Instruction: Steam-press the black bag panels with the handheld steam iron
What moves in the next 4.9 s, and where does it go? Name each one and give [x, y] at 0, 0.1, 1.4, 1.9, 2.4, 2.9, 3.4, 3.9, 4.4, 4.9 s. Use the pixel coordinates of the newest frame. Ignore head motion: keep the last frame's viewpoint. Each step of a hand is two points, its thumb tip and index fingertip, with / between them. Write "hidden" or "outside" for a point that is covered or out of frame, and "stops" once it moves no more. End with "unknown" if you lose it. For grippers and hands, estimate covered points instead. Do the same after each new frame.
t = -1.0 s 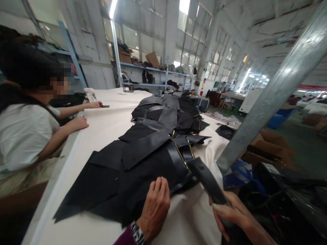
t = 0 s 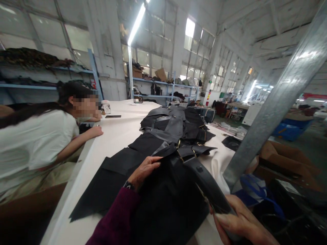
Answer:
long black handheld iron: [209, 189] [203, 186] hidden hidden hidden [164, 202] [159, 197] [158, 203] [173, 190] [173, 187]
black bag panel with leather trim: [169, 191] [168, 190] [173, 176] [167, 200] [159, 204] [158, 203] [158, 204] [155, 208] [157, 202] [154, 198]
left hand: [163, 165]/[168, 160] [163, 165]/[168, 160] [161, 171]/[165, 169] [127, 190]/[136, 184] [120, 187]/[125, 186] [135, 193]/[134, 193] [138, 193]/[136, 200] [137, 191]/[137, 200] [137, 190]/[136, 200] [125, 183]/[128, 194]

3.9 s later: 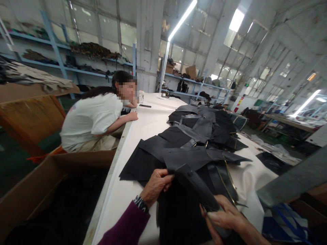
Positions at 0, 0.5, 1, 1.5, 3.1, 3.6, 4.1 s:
long black handheld iron: [200, 191] [215, 186] [216, 183] [214, 181] [241, 206] [215, 197] [192, 188]
black bag panel with leather trim: [186, 196] [189, 192] [187, 187] [186, 185] [194, 193] [189, 195] [189, 185]
left hand: [176, 175]/[173, 182] [177, 174]/[174, 182] [167, 165]/[167, 175] [169, 155]/[166, 157] [166, 186]/[175, 175] [167, 159]/[165, 168] [167, 159]/[165, 168]
right hand: [210, 211]/[203, 214] [226, 199]/[217, 205] [223, 197]/[214, 203] [223, 198]/[216, 201] [252, 225]/[240, 232] unknown

